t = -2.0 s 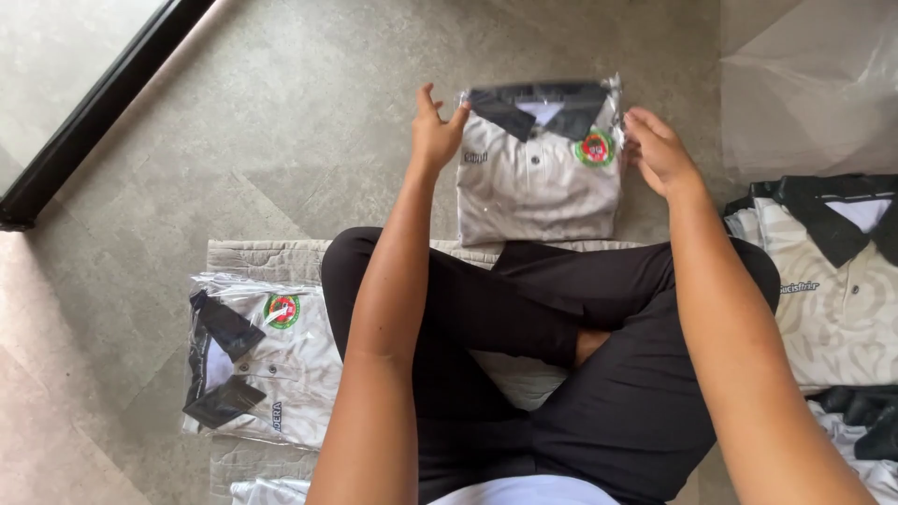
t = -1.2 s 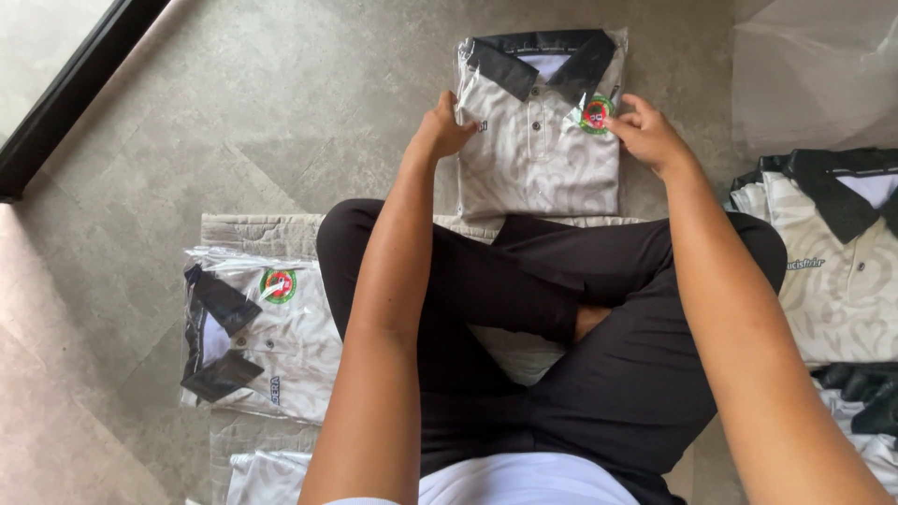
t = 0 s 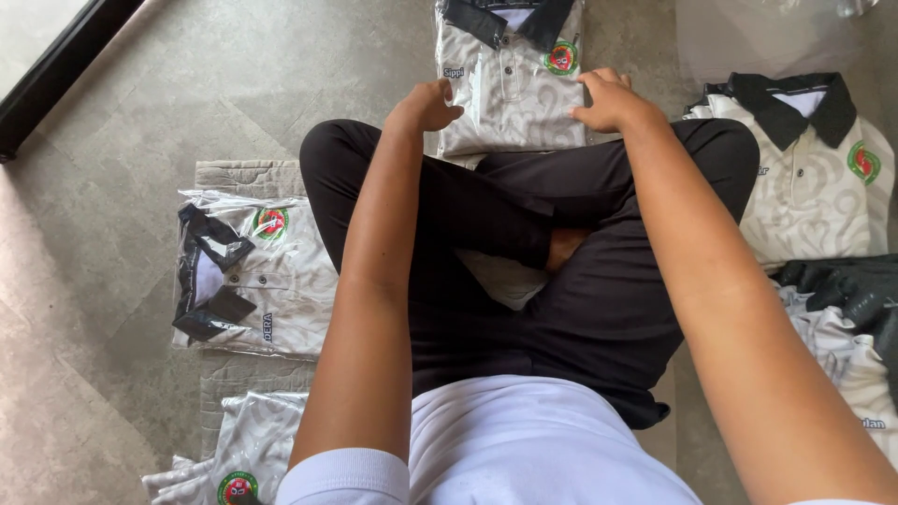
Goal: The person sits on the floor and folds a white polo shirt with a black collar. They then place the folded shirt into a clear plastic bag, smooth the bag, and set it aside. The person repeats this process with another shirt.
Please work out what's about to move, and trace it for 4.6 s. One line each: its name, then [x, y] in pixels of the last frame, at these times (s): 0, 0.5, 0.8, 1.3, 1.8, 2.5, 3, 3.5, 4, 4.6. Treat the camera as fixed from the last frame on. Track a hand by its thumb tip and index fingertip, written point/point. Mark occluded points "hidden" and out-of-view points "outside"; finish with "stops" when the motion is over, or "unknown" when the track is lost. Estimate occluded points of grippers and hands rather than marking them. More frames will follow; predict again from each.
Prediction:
left hand: [459, 110]/[450, 103] [431, 127]/[418, 119] [447, 128]/[434, 97] [456, 126]/[450, 106] [463, 122]/[453, 107] [459, 108]/[450, 103] [466, 92]/[449, 92] outside [504, 11]/outside [506, 13]/outside
right hand: [570, 110]/[579, 80] [572, 113]/[587, 90] [575, 104]/[597, 97] [575, 101]/[589, 123] [571, 94]/[588, 116] [546, 49]/[565, 13] [529, 8]/outside [515, 8]/outside [515, 13]/outside [520, 7]/outside

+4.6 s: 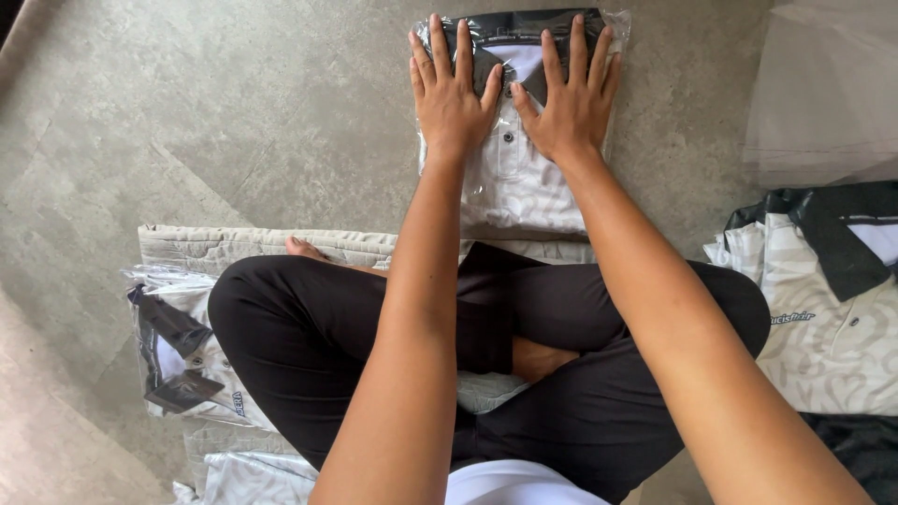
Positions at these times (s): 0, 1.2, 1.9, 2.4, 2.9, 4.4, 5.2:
right hand: [514, 82]/[546, 30] [512, 86]/[542, 37] [510, 86]/[540, 38] [509, 86]/[539, 37] [508, 85]/[539, 35] [510, 83]/[539, 36] [529, 67]/[543, 32]

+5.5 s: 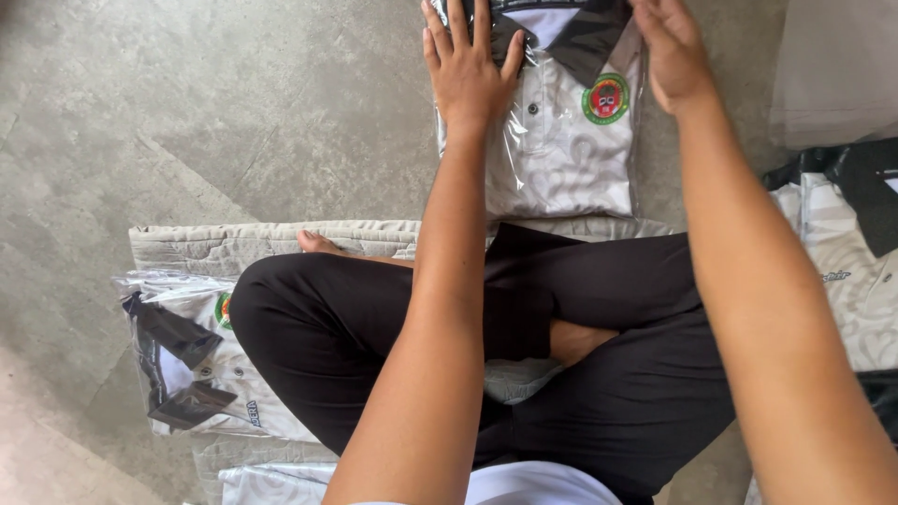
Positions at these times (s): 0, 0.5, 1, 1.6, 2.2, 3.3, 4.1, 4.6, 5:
bagged white polo shirt with black collar: [537, 104] [536, 105] [534, 111] [531, 114] [537, 120] [536, 116] [356, 101] [142, 270] [159, 375]
left hand: [519, 37]/outside [517, 38]/outside [392, 35]/[376, 16] [440, 61]/[434, 50] [460, 42]/[429, 33] [476, 54]/[472, 74] [212, 90]/[225, 95] [22, 318]/[48, 307] [98, 464]/[110, 445]
right hand: [639, 8]/outside [627, 38]/[657, 4] [632, 33]/[643, 15] [623, 59]/[638, 24] [619, 67]/[628, 51] [609, 61]/[630, 28] outside/[452, 15] unknown

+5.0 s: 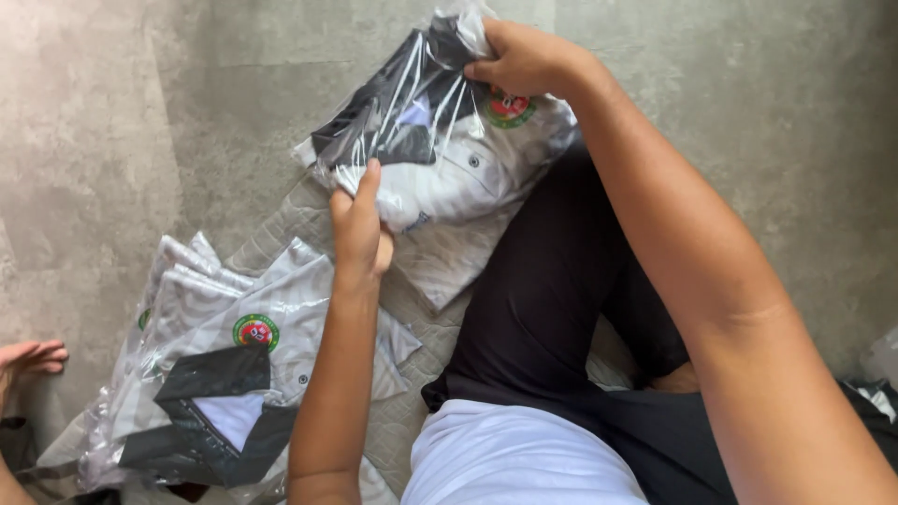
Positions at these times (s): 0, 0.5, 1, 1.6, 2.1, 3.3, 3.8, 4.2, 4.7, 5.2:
bagged white polo shirt with black collar: [456, 143] [427, 148] [425, 150] [434, 166] [437, 176] [430, 169] stops
left hand: [374, 162]/[377, 156] [338, 165]/[333, 161] [369, 218]/[349, 215] [418, 267]/[410, 281] [428, 276]/[421, 283] [427, 149]/[355, 130] stops
right hand: [469, 68]/[468, 61] [441, 70]/[456, 59] [471, 119]/[511, 120] [490, 160]/[514, 108] [527, 165]/[531, 160] [414, 154]/[401, 84] stops

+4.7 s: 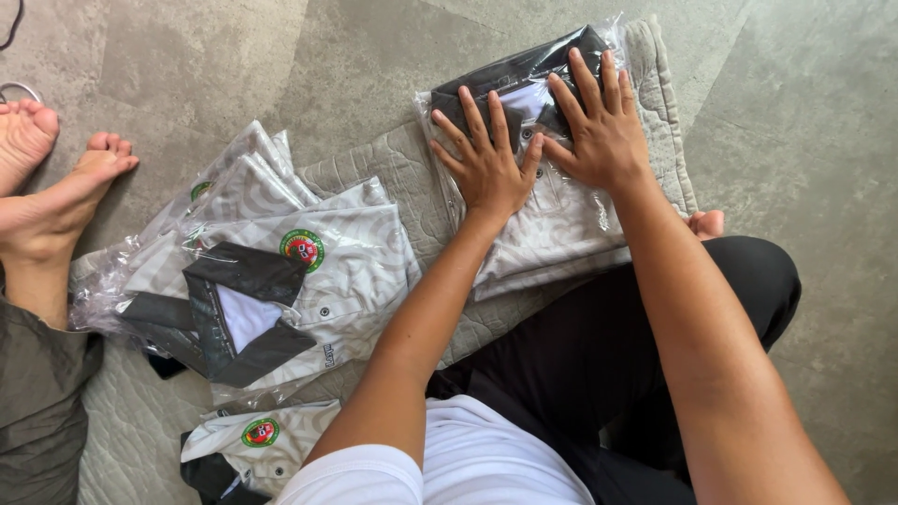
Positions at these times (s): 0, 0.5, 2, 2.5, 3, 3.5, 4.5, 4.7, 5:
bagged white polo shirt with black collar: [535, 163] [535, 163] [540, 183] [539, 185] [540, 191] [549, 194] stops
left hand: [542, 139]/[491, 93] [541, 138]/[490, 93] [480, 221]/[448, 210] [463, 218]/[455, 240] [469, 225]/[443, 209] [560, 201]/[531, 150] outside outside outside
right hand: [537, 138]/[549, 75] [536, 137]/[550, 75] [616, 149]/[655, 139] [605, 169]/[636, 161] [606, 153]/[642, 154] [601, 162]/[631, 113] outside outside outside

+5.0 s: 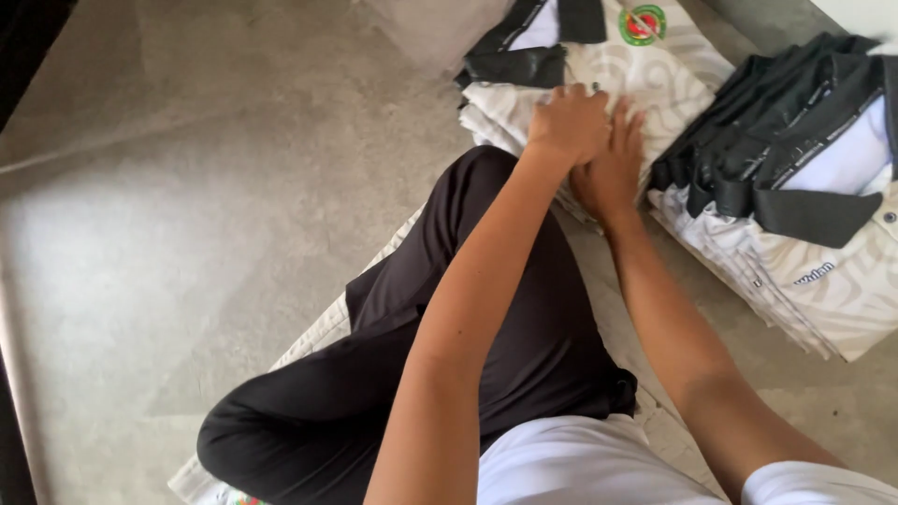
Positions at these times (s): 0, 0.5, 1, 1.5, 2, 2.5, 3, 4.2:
folded white polo shirt with black collar: [603, 77] [603, 77] [603, 77] [603, 77] [603, 77] [603, 77] [603, 101] [601, 98]
left hand: [601, 117]/[594, 104] [581, 120]/[570, 70] [585, 119]/[571, 67] [584, 120]/[571, 67] [577, 126]/[590, 92] [592, 137]/[591, 114] [621, 212]/[616, 158] [591, 139]/[590, 118]
right hand: [571, 146]/[601, 103] [567, 143]/[600, 102] [572, 142]/[599, 103] [572, 143]/[600, 104] [585, 168]/[603, 129] [629, 182]/[642, 175] [640, 155]/[645, 168] [633, 153]/[627, 108]

